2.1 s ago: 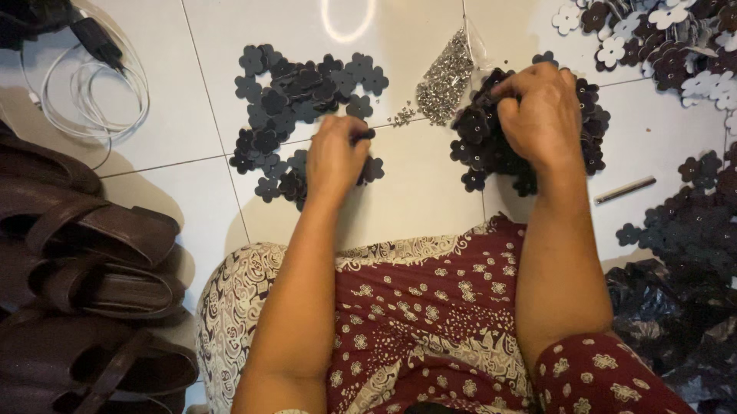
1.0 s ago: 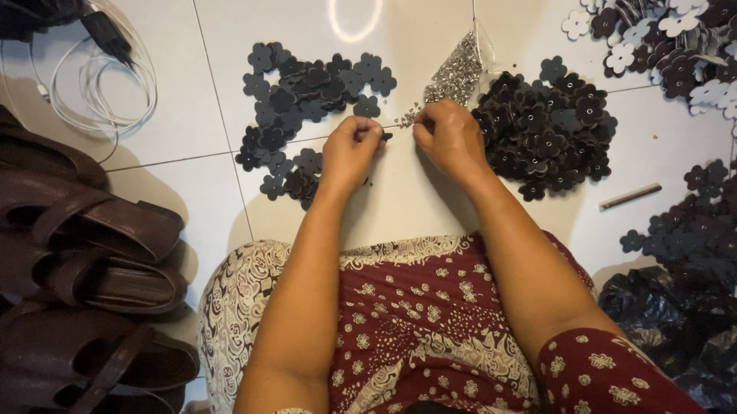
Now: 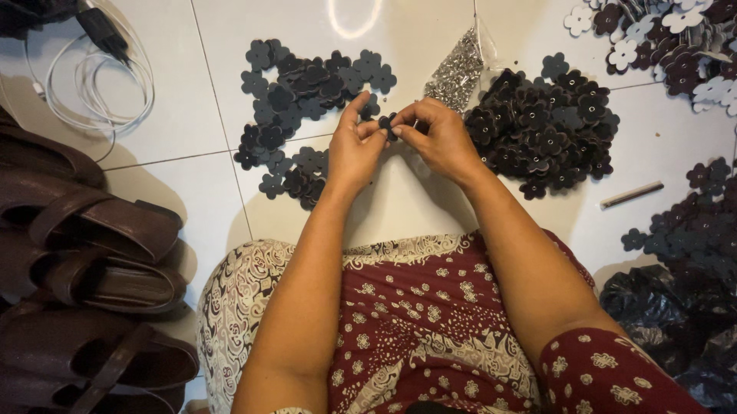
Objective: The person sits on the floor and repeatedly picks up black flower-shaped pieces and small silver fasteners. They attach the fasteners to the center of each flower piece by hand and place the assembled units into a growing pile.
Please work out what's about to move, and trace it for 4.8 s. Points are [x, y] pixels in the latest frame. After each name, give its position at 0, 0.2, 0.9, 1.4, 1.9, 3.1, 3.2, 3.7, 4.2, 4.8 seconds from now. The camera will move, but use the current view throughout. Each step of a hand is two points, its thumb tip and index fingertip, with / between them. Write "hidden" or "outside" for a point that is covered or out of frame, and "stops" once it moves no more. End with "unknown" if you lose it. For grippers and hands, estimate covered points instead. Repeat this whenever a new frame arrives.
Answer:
black flower piece: [387, 127] [386, 127] [392, 122] [394, 142] hidden hidden hidden hidden hidden hidden
black flower piece: hidden hidden hidden hidden [370, 128] [385, 124] [386, 121] [395, 124] [397, 124] [401, 119]
left hand: [383, 134]/[365, 94] [383, 134]/[365, 94] [387, 131]/[370, 88] [393, 150]/[383, 102] [375, 139]/[364, 114] [380, 130]/[368, 109] [381, 127]/[374, 101] [389, 128]/[383, 105] [391, 129]/[385, 104] [396, 130]/[390, 99]
right hand: [396, 132]/[396, 125] [396, 132]/[397, 125] [404, 128]/[405, 115] [404, 147]/[401, 128] [515, 106]/[513, 100] [401, 133]/[401, 126] [404, 131]/[402, 121] [406, 128]/[399, 119] [406, 131]/[405, 123] [408, 127]/[409, 111]

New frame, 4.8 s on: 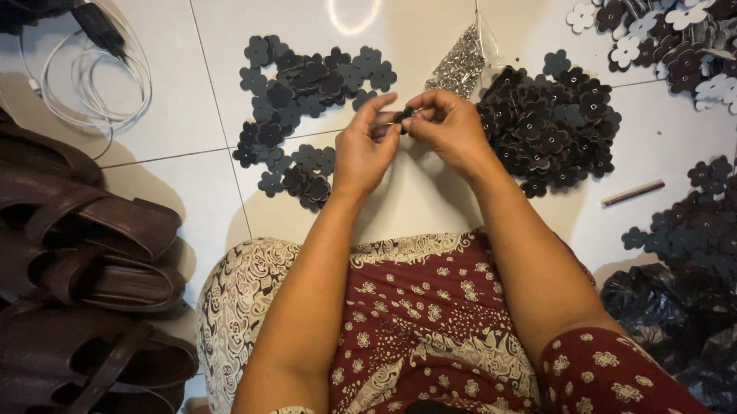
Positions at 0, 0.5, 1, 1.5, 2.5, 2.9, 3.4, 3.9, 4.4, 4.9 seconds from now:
black flower piece: hidden hidden hidden hidden hidden [354, 168] [367, 165] [390, 127] [381, 140] [392, 127]
left hand: [396, 128]/[391, 96] [392, 128]/[375, 91] [397, 136]/[384, 98] [399, 131]/[384, 100] [370, 132]/[357, 115] [349, 172]/[336, 154] [357, 169]/[357, 155] [386, 137]/[376, 124] [376, 141]/[366, 136] [391, 124]/[397, 114]
right hand: [408, 124]/[409, 108] [408, 127]/[405, 108] [409, 131]/[404, 112] [414, 123]/[410, 111] [482, 102]/[480, 94] [419, 125]/[422, 118] [396, 131]/[396, 120] [406, 113]/[407, 110] [411, 118]/[407, 112] [407, 122]/[399, 115]

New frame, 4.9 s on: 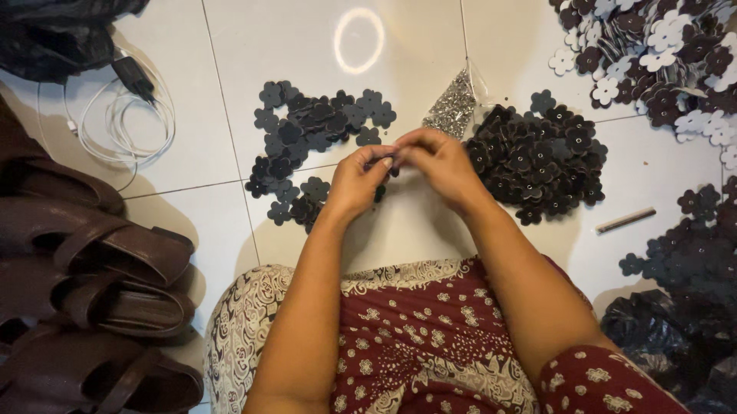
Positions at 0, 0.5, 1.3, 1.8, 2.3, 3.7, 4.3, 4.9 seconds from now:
black flower piece: [391, 161] [387, 146] [395, 143] [403, 141] [396, 154] [509, 54] stops
left hand: [391, 159]/[396, 150] [379, 145]/[381, 134] [386, 145]/[385, 128] [400, 154]/[397, 134] [394, 160]/[394, 137] [364, 174]/[356, 155] [360, 156]/[356, 148] [356, 161]/[337, 137]
right hand: [406, 157]/[398, 151] [409, 144]/[406, 137] [402, 153]/[400, 148] [408, 145]/[415, 132] [403, 160]/[402, 145] [414, 159]/[416, 153] stops

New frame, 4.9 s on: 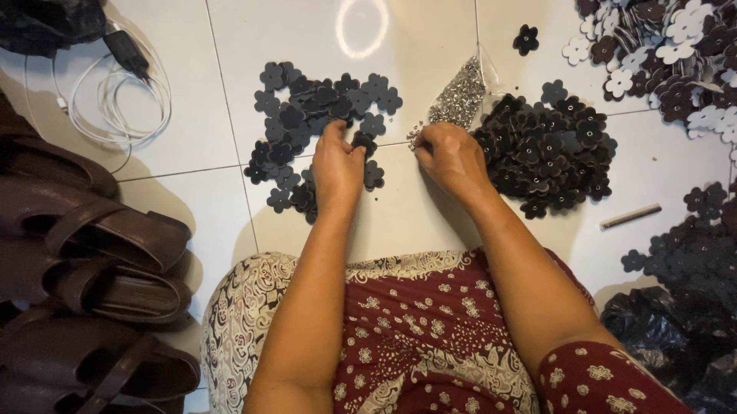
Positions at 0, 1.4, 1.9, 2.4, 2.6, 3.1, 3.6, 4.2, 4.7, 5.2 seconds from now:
black flower piece: [363, 144] [392, 146] [401, 147] [394, 148] [397, 147] hidden hidden hidden hidden hidden
black flower piece: hidden hidden hidden hidden hidden [372, 172] [365, 159] [384, 148] [391, 145] [390, 145]
left hand: [360, 149]/[342, 123] [385, 150]/[386, 125] [389, 153]/[394, 123] [392, 152]/[396, 126] [394, 156]/[398, 130] [376, 178]/[363, 157] [373, 171]/[364, 154] [375, 147]/[379, 140] [383, 145]/[383, 136] [385, 146]/[386, 117]
right hand: [419, 149]/[422, 144] [400, 150]/[401, 144] [402, 155]/[414, 140] [408, 152]/[401, 141] [403, 156]/[401, 143] [473, 124]/[471, 116] [412, 151]/[418, 147] [409, 149]/[414, 145] [403, 146]/[406, 144] [400, 149]/[403, 144]

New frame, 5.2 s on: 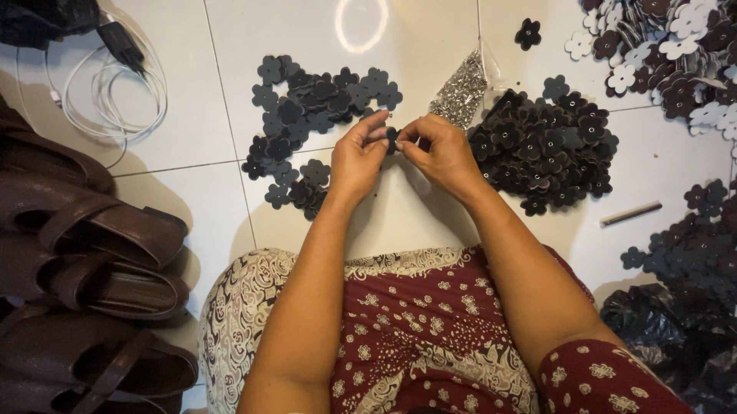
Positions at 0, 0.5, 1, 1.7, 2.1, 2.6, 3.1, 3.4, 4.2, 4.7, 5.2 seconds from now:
black flower piece: [527, 33] [527, 33] [527, 33] [527, 33] [527, 33] [527, 33] [527, 33] [527, 33] [536, 109] hidden hidden
black flower piece: [390, 140] [398, 142] [394, 143] [499, 123] hidden hidden hidden hidden hidden hidden hidden
black flower piece: hidden hidden hidden hidden [395, 157] [395, 157] [395, 157] [395, 157] [395, 157] [379, 152] [381, 150]
left hand: [385, 141]/[386, 112] [390, 145]/[394, 114] [392, 150]/[390, 106] [371, 146]/[364, 125] [371, 169]/[359, 146] [390, 164]/[388, 151] [398, 154]/[393, 147] [405, 157]/[389, 142] [402, 159]/[384, 145] [386, 157]/[381, 147] [385, 156]/[381, 144]
right hand: [400, 145]/[403, 140] [404, 148]/[410, 134] [401, 147]/[401, 135] [496, 131]/[488, 118] [531, 129]/[542, 118] [539, 131]/[546, 123] [586, 101]/[592, 87] [547, 35]/[554, 18] [528, 121]/[539, 99] [408, 145]/[405, 135] [407, 147]/[410, 142]

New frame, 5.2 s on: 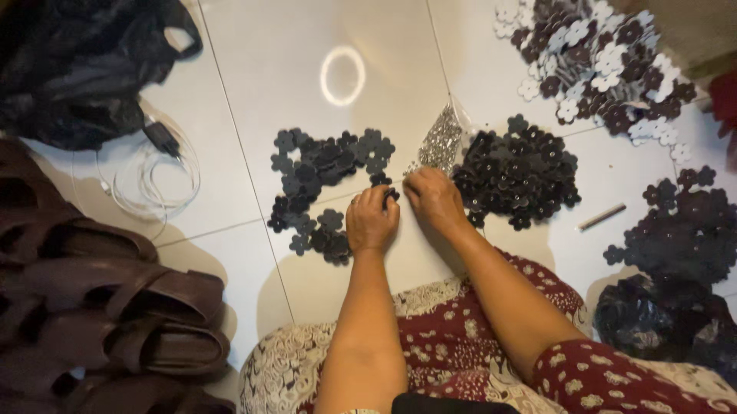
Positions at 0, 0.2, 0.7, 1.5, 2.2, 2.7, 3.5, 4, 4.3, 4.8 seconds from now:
black flower piece: [390, 195] [391, 197] [398, 193] [390, 191] [383, 188] [385, 187] [393, 190] [400, 192] [402, 196] [407, 200]
left hand: [391, 199]/[386, 190] [393, 198]/[387, 190] [397, 199]/[388, 193] [396, 203]/[392, 194] [371, 189]/[375, 183] [378, 187]/[382, 183] [387, 186]/[390, 182] [394, 190]/[393, 182] [394, 193]/[394, 183] [406, 201]/[402, 190]
right hand: [408, 189]/[410, 185] [410, 202]/[408, 194] [372, 264]/[366, 258] [398, 211]/[396, 203] [391, 196]/[388, 189] [394, 188]/[392, 181] [400, 190]/[400, 185] [404, 190]/[400, 182] [407, 189]/[401, 181] [408, 198]/[410, 187]

